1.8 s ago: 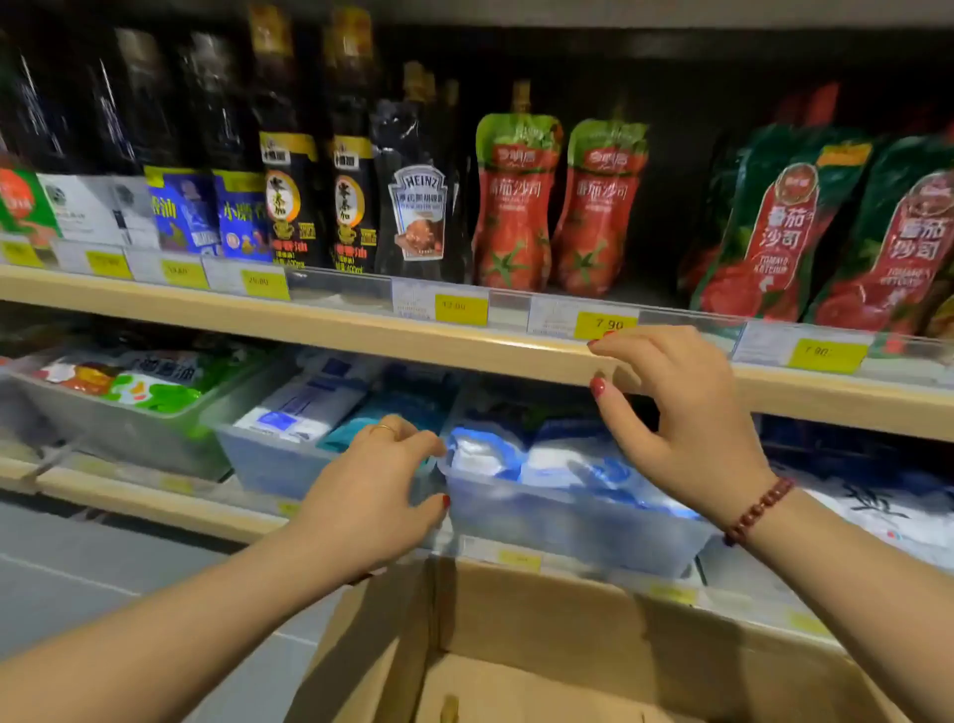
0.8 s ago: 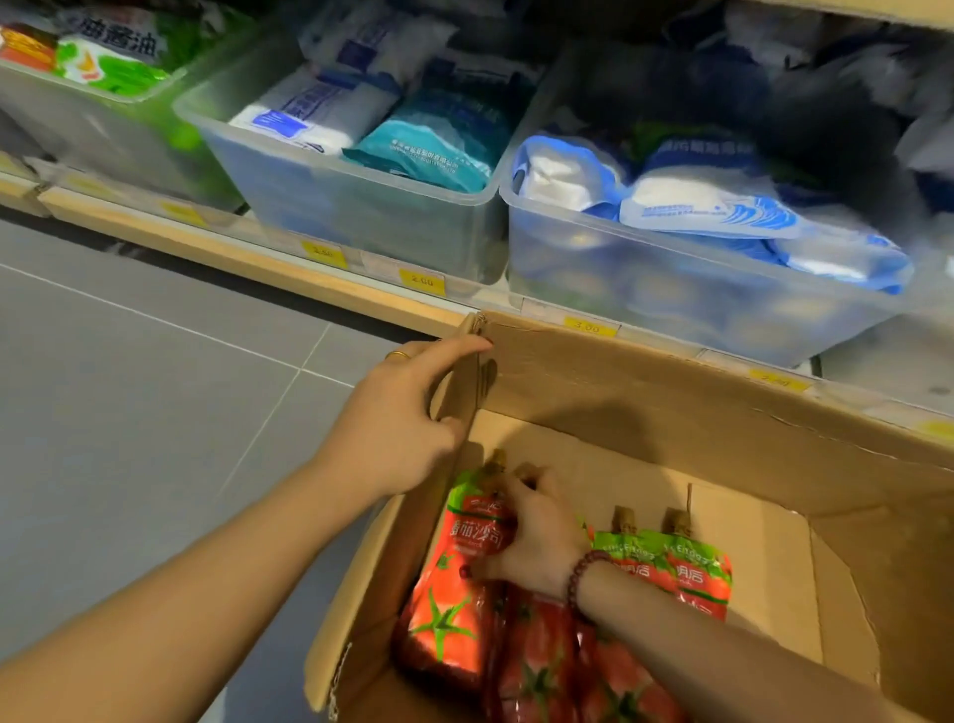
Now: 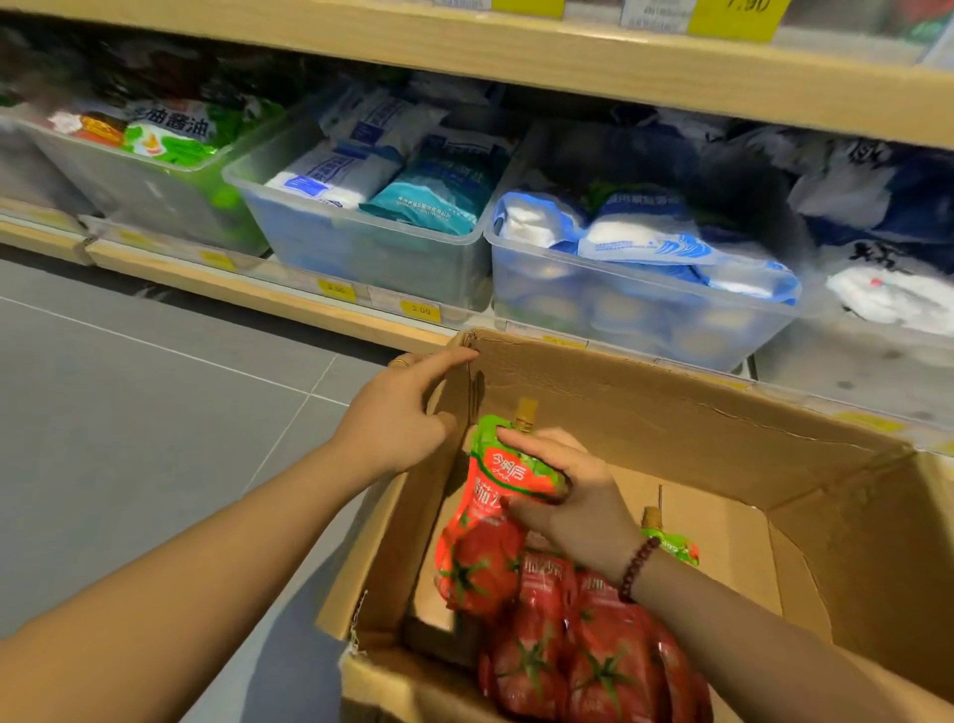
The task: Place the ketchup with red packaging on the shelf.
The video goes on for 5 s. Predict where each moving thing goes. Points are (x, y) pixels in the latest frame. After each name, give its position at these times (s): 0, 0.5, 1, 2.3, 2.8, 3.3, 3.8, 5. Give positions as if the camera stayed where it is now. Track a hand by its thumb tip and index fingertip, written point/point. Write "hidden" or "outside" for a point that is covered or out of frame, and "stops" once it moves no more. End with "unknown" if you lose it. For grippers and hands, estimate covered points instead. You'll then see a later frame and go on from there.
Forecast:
red ketchup pouch with green top: (496, 514) (689, 143) outside outside outside outside outside hidden
red ketchup pouch with green top: (529, 634) (529, 634) hidden hidden hidden hidden hidden (547, 592)
left hand: (450, 411)/(477, 346) (651, 241)/(708, 17) outside outside outside outside outside (440, 427)/(477, 374)
right hand: (505, 501)/(494, 431) (719, 113)/outside outside outside/(897, 15) outside/(898, 9) outside/(895, 9) outside/(898, 13) (545, 562)/(547, 486)

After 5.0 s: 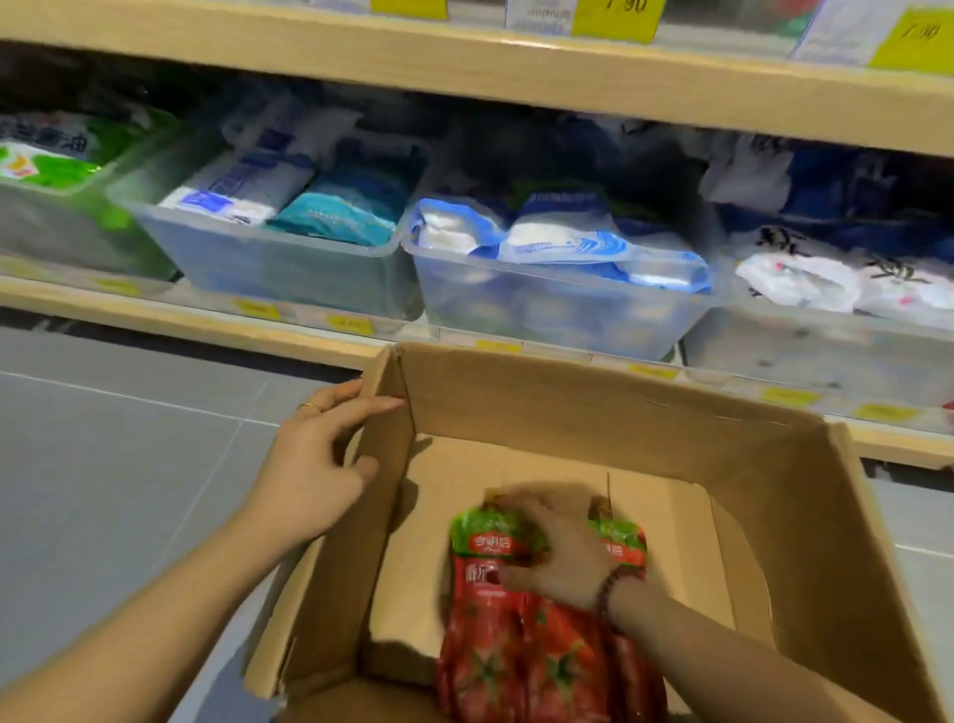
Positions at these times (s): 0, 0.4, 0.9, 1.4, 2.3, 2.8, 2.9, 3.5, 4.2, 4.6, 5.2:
red ketchup pouch with green top: (486, 614) (488, 624) (487, 605) (529, 349) (560, 3) outside outside outside outside outside outside
left hand: (370, 454)/(403, 396) (371, 447)/(400, 400) (375, 447)/(403, 405) (469, 378)/(482, 233) outside outside outside outside outside outside outside
right hand: (494, 575)/(492, 497) (477, 608)/(479, 510) (487, 571)/(472, 513) (564, 309)/(570, 243) unknown

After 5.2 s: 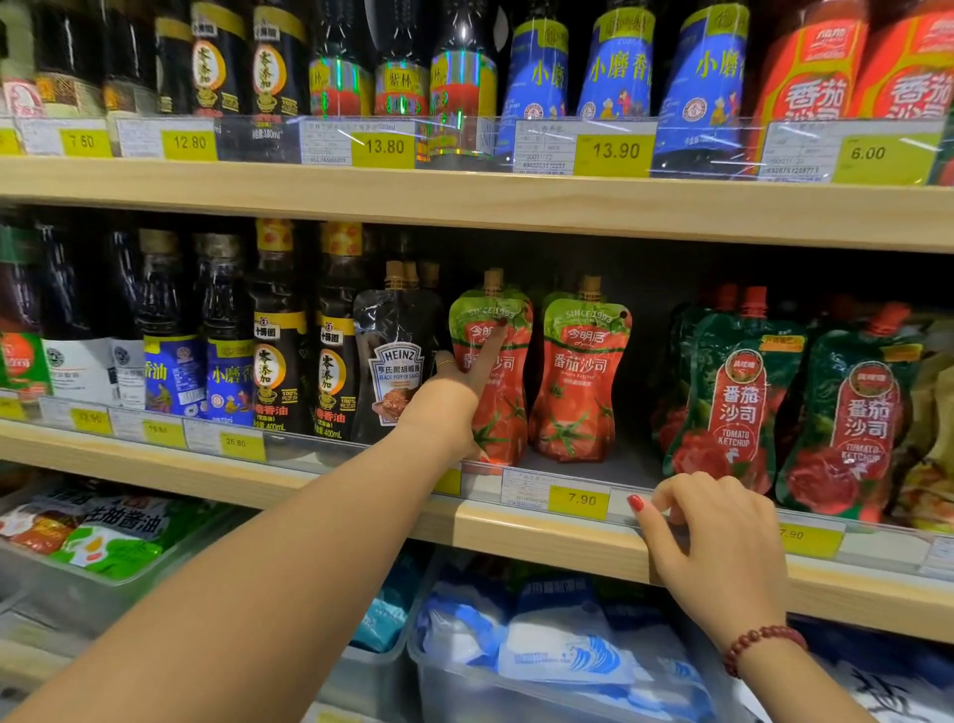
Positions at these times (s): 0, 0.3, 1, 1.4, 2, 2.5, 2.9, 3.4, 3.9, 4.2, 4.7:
red ketchup pouch with green top: outside outside outside outside outside outside outside outside (601, 629) (580, 444) (553, 393)
left hand: (478, 455)/(496, 325) (482, 452)/(502, 330) (476, 433)/(475, 370) (479, 460)/(473, 396) outside outside outside outside outside/(582, 528) (559, 545)/(569, 368) (534, 469)/(517, 328)
right hand: (637, 504)/(659, 523) (637, 504)/(659, 523) (635, 504)/(656, 521) (638, 491)/(658, 509) outside outside outside outside (595, 568)/(598, 442) (581, 423)/(579, 301) (536, 433)/(549, 303)

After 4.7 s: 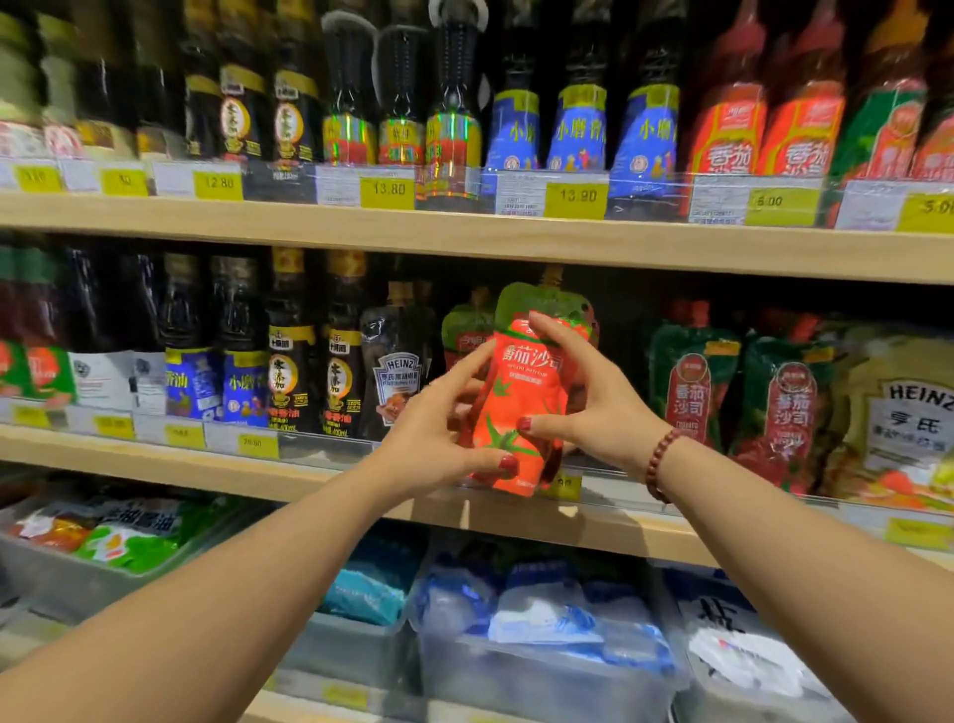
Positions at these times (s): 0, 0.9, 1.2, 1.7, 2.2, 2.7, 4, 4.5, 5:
red ketchup pouch with green top: (529, 391) (470, 366) (471, 370) (463, 389) (463, 388) (466, 387) hidden hidden hidden
left hand: (516, 454)/(501, 339) (452, 469)/(441, 448) (450, 467)/(437, 448) (454, 464)/(439, 441) (455, 462)/(440, 437) (451, 464)/(438, 442) outside outside outside
right hand: (517, 424)/(526, 319) (472, 398)/(469, 316) (476, 400)/(479, 339) (462, 423)/(463, 343) (468, 417)/(463, 338) (473, 425)/(469, 351) outside outside outside

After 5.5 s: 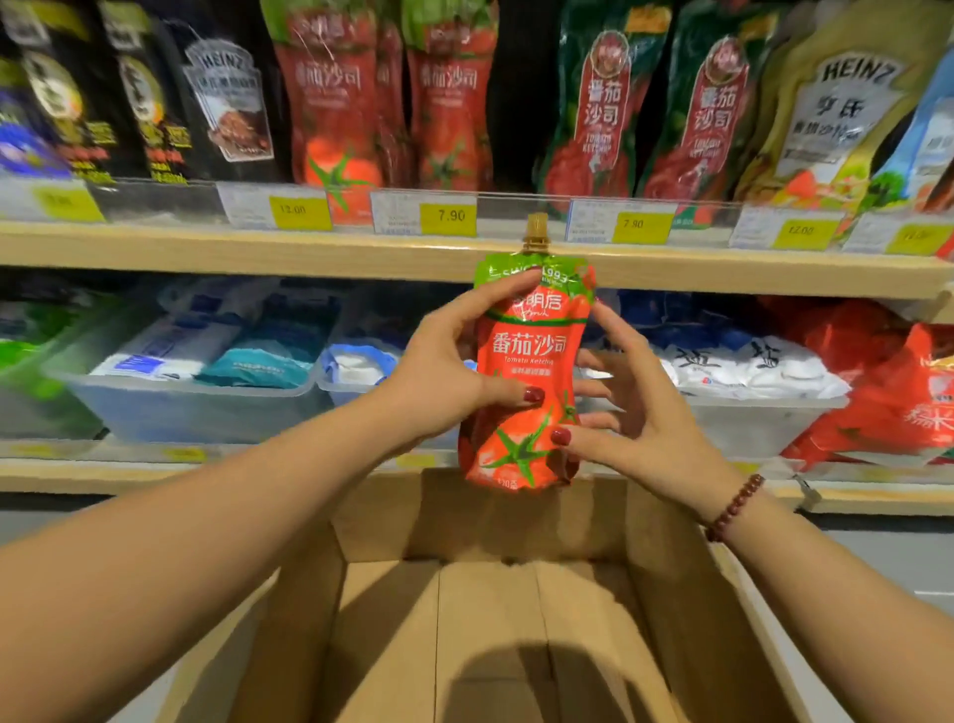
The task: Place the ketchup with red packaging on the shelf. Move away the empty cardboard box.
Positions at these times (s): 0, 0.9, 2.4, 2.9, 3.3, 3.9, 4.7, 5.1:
red ketchup pouch with green top: (525, 370) (435, 28) (430, 80) (428, 24) stops
open brown cardboard box: (492, 604) (492, 604) (492, 604) (492, 604) (492, 604) (480, 667) (505, 698) (696, 650)
left hand: (540, 396)/(543, 279) (372, 63)/outside (414, 209)/(396, 181) (385, 224)/(389, 180) (267, 393)/(288, 344) outside/(273, 579) outside/(271, 532) (198, 444)/(348, 201)
right hand: (556, 433)/(587, 303) (433, 86)/outside (451, 132)/(488, 96) (508, 157)/(512, 138) (655, 413)/(639, 390) (740, 717)/(736, 559) outside/(816, 584) unknown

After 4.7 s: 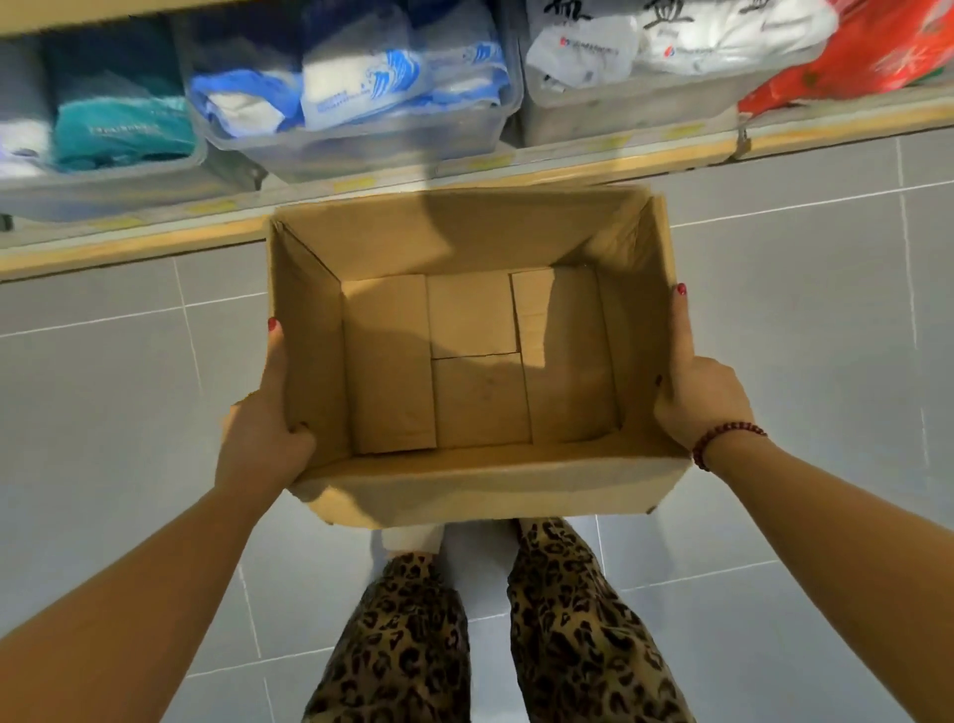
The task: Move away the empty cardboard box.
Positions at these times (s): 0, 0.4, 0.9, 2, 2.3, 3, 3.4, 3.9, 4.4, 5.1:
open brown cardboard box: (474, 355) (704, 475) hidden hidden hidden hidden hidden hidden outside outside
left hand: (303, 426)/(273, 322) (219, 392)/(181, 139) unknown
right hand: (660, 383)/(686, 289) outside unknown

